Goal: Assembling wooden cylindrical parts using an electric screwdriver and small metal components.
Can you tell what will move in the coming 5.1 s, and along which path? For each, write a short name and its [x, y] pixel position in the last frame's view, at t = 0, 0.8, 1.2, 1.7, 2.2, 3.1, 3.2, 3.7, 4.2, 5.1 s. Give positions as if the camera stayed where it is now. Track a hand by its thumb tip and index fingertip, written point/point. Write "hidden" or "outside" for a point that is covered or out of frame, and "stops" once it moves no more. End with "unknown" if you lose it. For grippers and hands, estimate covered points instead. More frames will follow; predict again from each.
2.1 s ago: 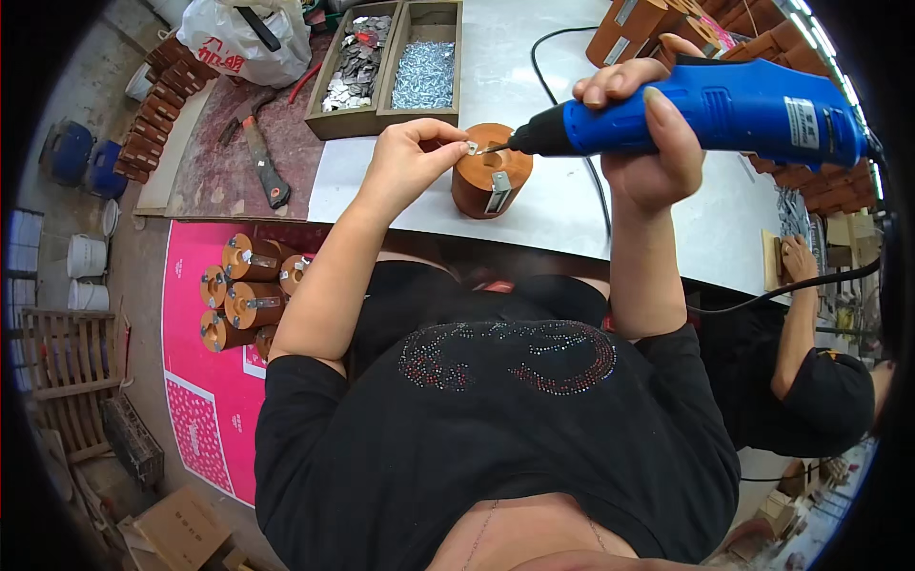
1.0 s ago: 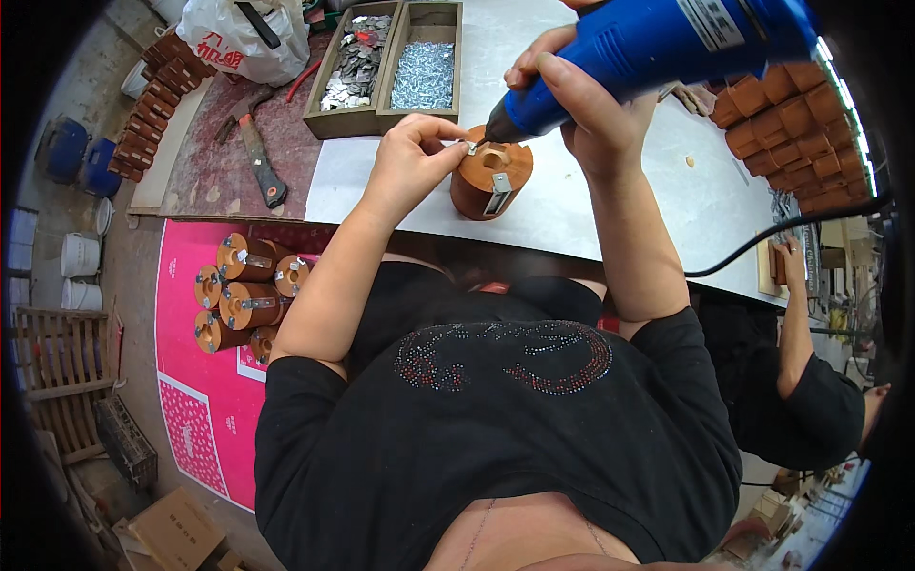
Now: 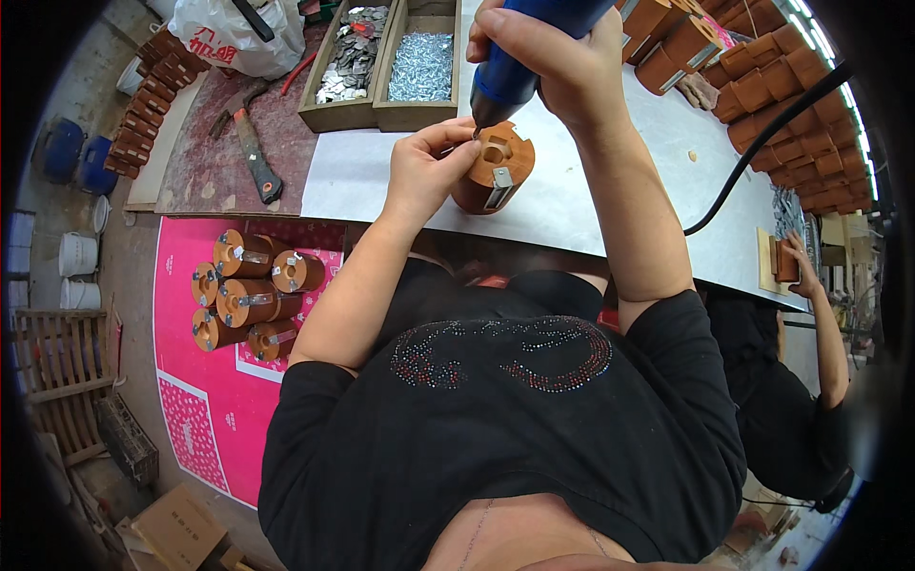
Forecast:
blue electric screwdriver: [526, 36] [538, 37] [547, 43] [537, 41] [537, 35] [664, 161] [661, 162] [598, 168] stops
brown wooden cylinder: [492, 168] [484, 180] [486, 181] [489, 182] [490, 181] [483, 183] [482, 180] [510, 192] stops
small metal plate: [476, 140] [472, 145] [474, 144] [477, 146] [478, 147] [462, 152] [459, 149] hidden hidden hidden
left hand: [475, 145]/[475, 135] [487, 162]/[481, 138] [486, 156]/[471, 135] [487, 157]/[477, 138] [490, 158]/[480, 139] [451, 137]/[451, 144] [451, 133]/[451, 139] [519, 193]/[518, 143] [508, 190]/[508, 142] [508, 194]/[509, 145]
right hand: [481, 19]/[489, 7] [493, 33]/outside [502, 41]/outside [483, 47]/[489, 6] [490, 46]/outside [667, 146]/[657, 123] [664, 148]/[654, 124] [592, 158]/[583, 145] stops

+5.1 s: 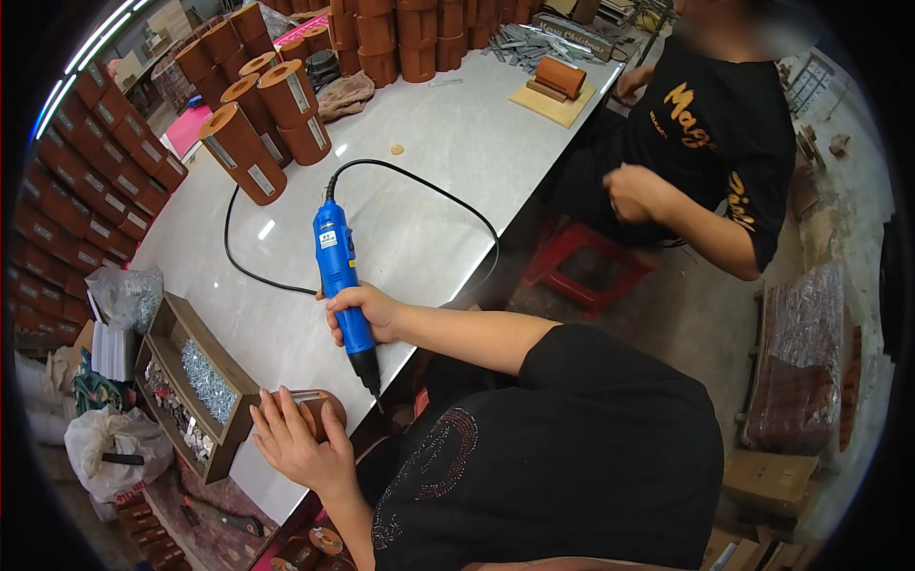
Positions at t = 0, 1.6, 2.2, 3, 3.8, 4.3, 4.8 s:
brown wooden cylinder: [315, 414] [304, 418] [305, 421] [283, 364] [287, 380] [296, 396] [296, 396]
left hand: [321, 408]/[281, 389] [320, 407]/[290, 415] [320, 413]/[291, 421] [324, 372]/[291, 380] [321, 395]/[262, 394] outside [212, 391]/[211, 387]

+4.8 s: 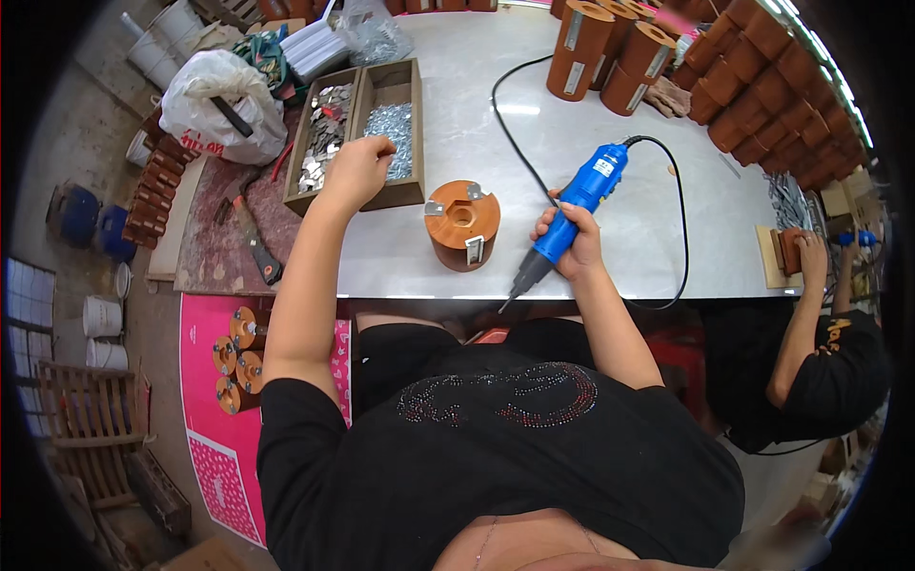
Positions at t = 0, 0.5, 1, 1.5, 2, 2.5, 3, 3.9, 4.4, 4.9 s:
blue electric screwdriver: [575, 211] [564, 207] [564, 210] [548, 198] [561, 192] [574, 186] [588, 180] [601, 219] [653, 277] [663, 291]
small silver screw: hidden hidden hidden hidden hidden hidden hidden [432, 306] [472, 301] [481, 309]
left hand: [389, 152]/[389, 148] [379, 165]/[382, 156] [374, 155]/[372, 148] [459, 38]/[443, 26] outside [693, 523]/[716, 532] [675, 377]/[701, 381] [425, 308]/[424, 301] [466, 306]/[468, 297] [474, 314]/[479, 306]
right hand: [566, 206]/[553, 192] [552, 204]/[544, 193] [552, 205]/[548, 197] [533, 185]/[531, 191] [560, 210]/[553, 210] [604, 267]/[595, 264] [562, 198]/[553, 200] [612, 204]/[578, 166] [686, 283]/[686, 179] [690, 304]/[688, 194]

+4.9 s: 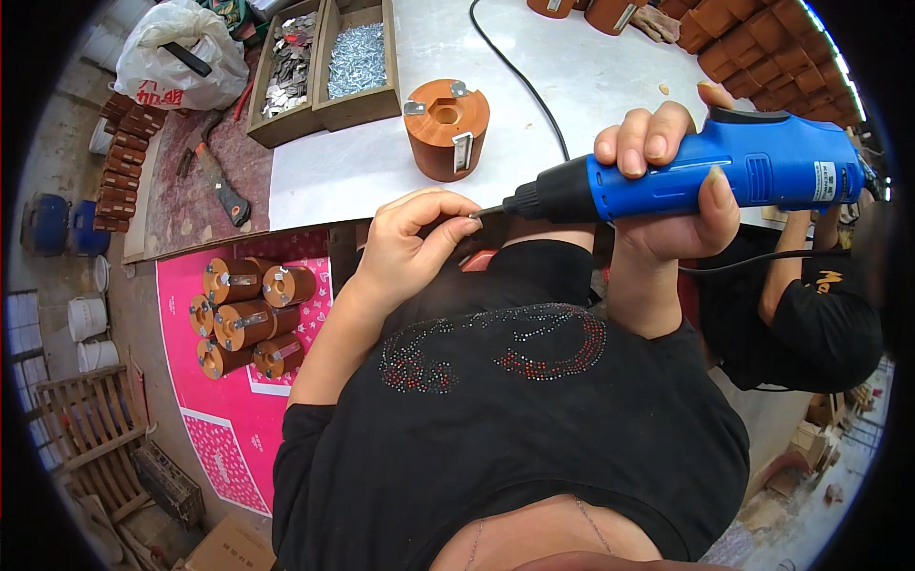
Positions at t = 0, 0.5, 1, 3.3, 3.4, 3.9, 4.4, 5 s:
blue electric screwdriver: [693, 176] [705, 199] [689, 187] [703, 191] [702, 188] [700, 184] [691, 140] [651, 50]
small metal plate: hidden hidden hidden [353, 42] [353, 42] [461, 132] stops
small silver screw: [473, 216] [488, 232] [471, 205] [510, 203] [508, 201] [512, 201] [489, 163] [451, 127]
left hand: [466, 221]/[471, 212] [479, 237]/[481, 232] [483, 209]/[485, 170] [313, 51]/[319, 38] [339, 53]/[346, 39] [439, 138]/[452, 123] [460, 148]/[453, 123] [458, 148]/[457, 124]
right hand: [725, 189]/[710, 74] [706, 260]/[704, 93] [734, 218]/[728, 91] [744, 197]/[736, 118] [743, 193]/[734, 114] [742, 187]/[730, 112] [728, 148]/[715, 63] [631, 41]/outside

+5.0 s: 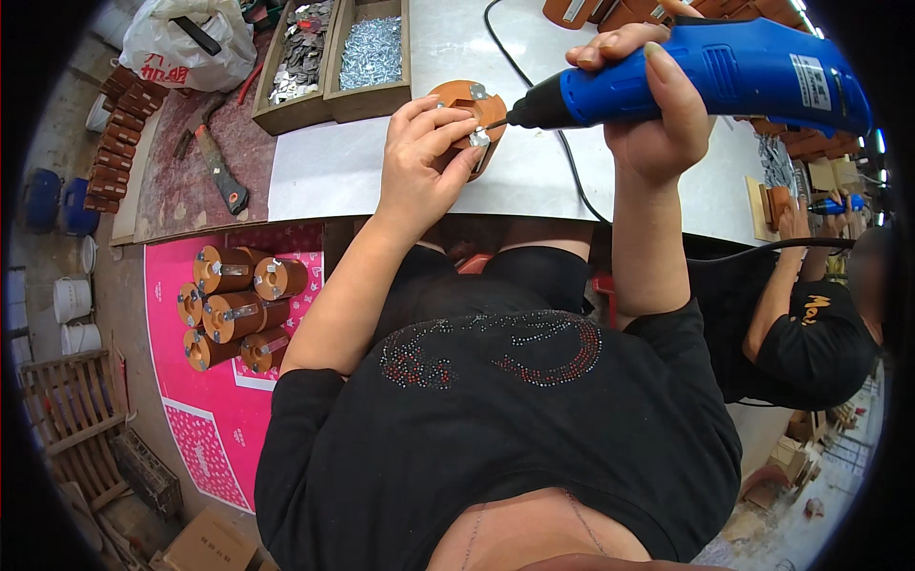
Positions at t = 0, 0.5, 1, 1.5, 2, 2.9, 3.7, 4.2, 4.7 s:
blue electric screwdriver: [683, 79] [646, 40] [524, 33] [521, 42] [544, 33] [626, 24] [709, 81] [740, 101] [749, 111]
small silver screw: [480, 130] [471, 132] [469, 134] [468, 137] hidden hidden hidden [487, 146] [497, 153]
left hand: [472, 151]/[474, 127] [472, 150]/[475, 127] [474, 151]/[473, 128] [472, 152]/[473, 130] [474, 152]/[474, 129] [488, 143]/[479, 106] [488, 143]/[488, 131] [496, 156]/[495, 141] [502, 163]/[505, 148]
right hand: [667, 68]/[644, 8] [594, 28]/outside outside outside outside outside [739, 82]/[671, 31] [762, 105]/[705, 47] [770, 135]/[717, 70]

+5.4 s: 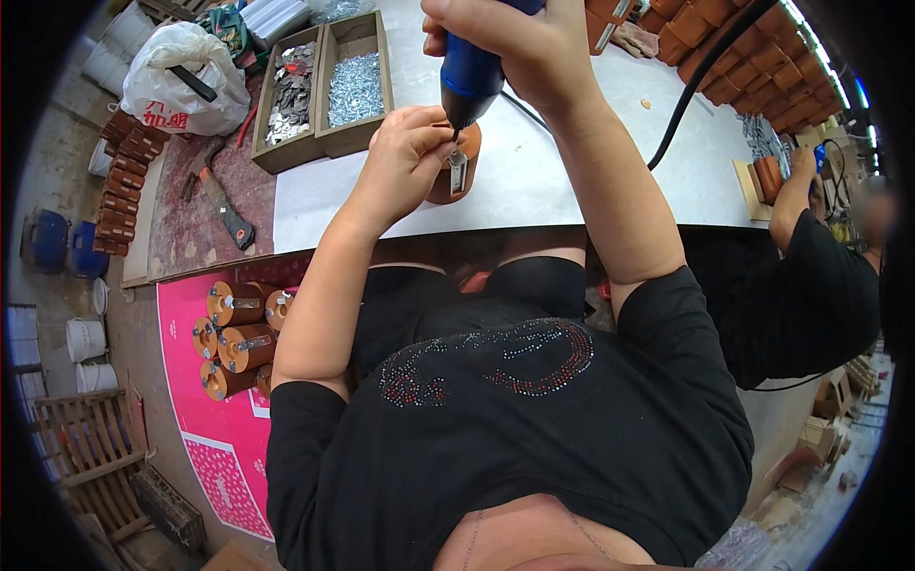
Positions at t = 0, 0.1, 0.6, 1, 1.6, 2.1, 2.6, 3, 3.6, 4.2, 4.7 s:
blue electric screwdriver: [479, 43] [476, 42] [465, 50] [466, 61] [480, 58] [473, 48] [480, 42] [491, 13] outside [668, 518] [724, 388]
brown wooden cylinder: [449, 160] [448, 159] [447, 162] [447, 161] [449, 155] [448, 151] [452, 149] [452, 153] [476, 180] [453, 162] [422, 132]
small metal plate: [456, 157] [456, 158] [456, 160] [455, 161] hidden hidden [460, 161] hidden hidden hidden [428, 152]
left hand: [447, 145]/[452, 138] [447, 148]/[452, 141] [449, 153]/[457, 146] [453, 157]/[458, 147] [459, 158]/[459, 145] [460, 162]/[453, 149] [473, 174]/[457, 152] [463, 175]/[450, 147] [501, 163]/[461, 145] [462, 156]/[449, 126] [448, 161]/[437, 132]
right hand: [427, 5]/outside [423, 8]/outside [411, 24]/outside [412, 28]/outside [439, 18]/outside [426, 35]/[437, 11] [428, 46]/[433, 17] [438, 47]/outside [460, 42]/outside [681, 534]/[688, 514] [745, 399]/[765, 332]

